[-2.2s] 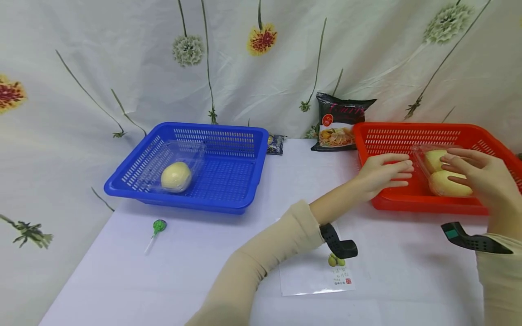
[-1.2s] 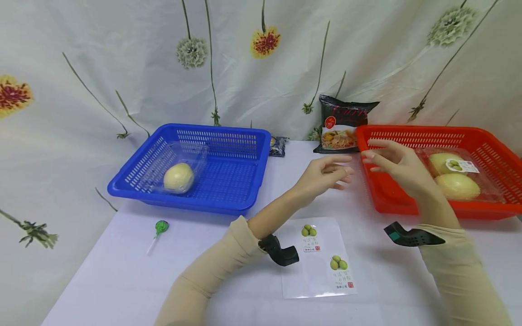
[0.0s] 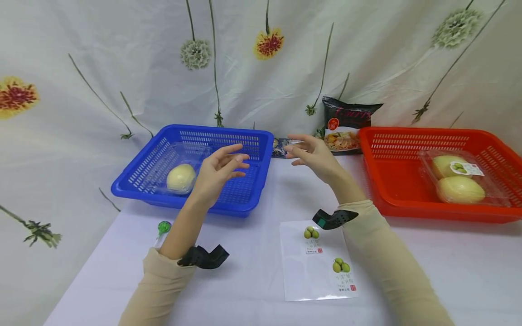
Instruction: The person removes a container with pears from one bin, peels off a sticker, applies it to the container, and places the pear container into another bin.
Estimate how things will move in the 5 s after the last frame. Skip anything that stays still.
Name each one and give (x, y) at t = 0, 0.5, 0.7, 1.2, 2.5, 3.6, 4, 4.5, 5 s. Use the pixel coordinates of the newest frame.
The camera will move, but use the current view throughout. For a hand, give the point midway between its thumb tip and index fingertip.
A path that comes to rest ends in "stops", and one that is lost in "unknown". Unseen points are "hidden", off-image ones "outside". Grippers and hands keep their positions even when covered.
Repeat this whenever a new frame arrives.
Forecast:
clear plastic container with one pear: (179, 168) (179, 168) (179, 168) (179, 168) (181, 169) (187, 171) (188, 165) (192, 155) (203, 153)
left hand: (232, 151) (196, 154) (183, 155) (159, 157) (151, 164) (160, 169) (160, 167) (162, 155) (172, 151)
right hand: (277, 143) (241, 146) (228, 149) (202, 166) (191, 157) (186, 163) (190, 160) (200, 144) (212, 140)

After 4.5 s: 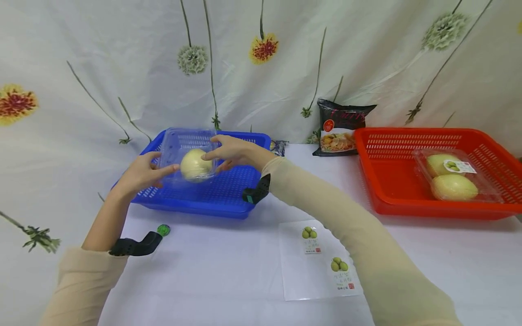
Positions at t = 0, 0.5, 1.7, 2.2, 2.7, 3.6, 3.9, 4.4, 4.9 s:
clear plastic container with one pear: (189, 157) (200, 154) (252, 154) (278, 155) (297, 160) (312, 167) (312, 170) (310, 175) (309, 176)
left hand: (161, 158) (170, 154) (219, 150) (246, 151) (264, 157) (284, 173) (284, 175) (285, 179) (280, 187)
right hand: (197, 147) (210, 143) (263, 145) (290, 148) (308, 153) (321, 170) (319, 174) (318, 178) (323, 168)

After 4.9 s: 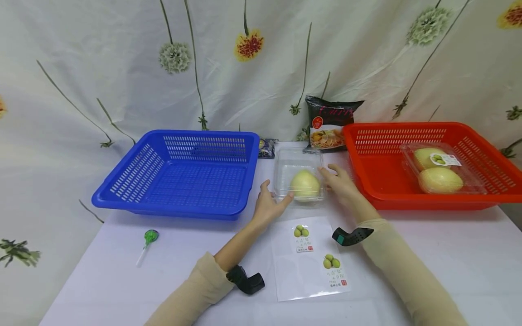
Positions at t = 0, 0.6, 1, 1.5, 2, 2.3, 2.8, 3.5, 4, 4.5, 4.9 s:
pear label sticker: (303, 238) (303, 238) (303, 238) (303, 238) (303, 238) (303, 238) (303, 238) (303, 238) (303, 238) (303, 223) (306, 223)
white sticker backing sheet: (309, 258) (309, 258) (309, 258) (309, 258) (309, 258) (309, 258) (309, 258) (308, 258) (307, 252) (307, 243) (312, 242)
left hand: (270, 186) (273, 198) (272, 195) (266, 182) (268, 178) (265, 176) (264, 184) (276, 229) (281, 225) (285, 210) (286, 209)
right hand: (313, 166) (311, 158) (311, 158) (315, 166) (318, 180) (308, 187) (312, 193) (306, 225) (299, 225) (295, 217) (295, 218)

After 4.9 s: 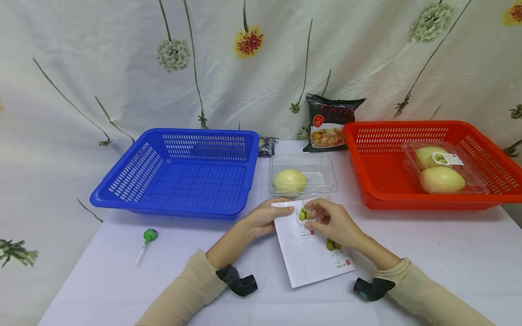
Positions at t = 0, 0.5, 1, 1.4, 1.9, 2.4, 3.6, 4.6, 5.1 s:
pear label sticker: (306, 223) (305, 225) (302, 231) (306, 227) (311, 197) (309, 173) (305, 171) stops
white sticker backing sheet: (312, 243) (309, 244) (302, 243) (298, 245) stops
left hand: (286, 209) (287, 211) (282, 210) (277, 211) (282, 201) (288, 176) stops
right hand: (295, 218) (294, 217) (299, 222) (303, 219) (308, 188) (307, 161) (298, 174) stops

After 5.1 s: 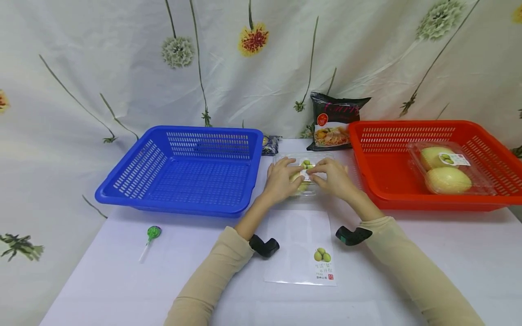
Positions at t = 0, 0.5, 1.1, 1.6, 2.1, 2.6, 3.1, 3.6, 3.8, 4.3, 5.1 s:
clear plastic container with one pear: (306, 176) (306, 176) (306, 176) (306, 176) (306, 176) (306, 176) (304, 174) (304, 176) (305, 173) (313, 152) (364, 133)
pear label sticker: (308, 170) (307, 171) (306, 171) (307, 171) (307, 170) (307, 170) (309, 166) (306, 166) (306, 166) (316, 148) (369, 122)
left hand: (293, 172) (291, 169) (291, 169) (290, 168) (283, 165) (267, 163) (268, 168) (277, 179) (279, 183) (282, 165) (330, 141)
right hand: (299, 175) (297, 171) (297, 173) (299, 180) (307, 186) (305, 206) (306, 197) (312, 183) (312, 181) (321, 167) (380, 135)

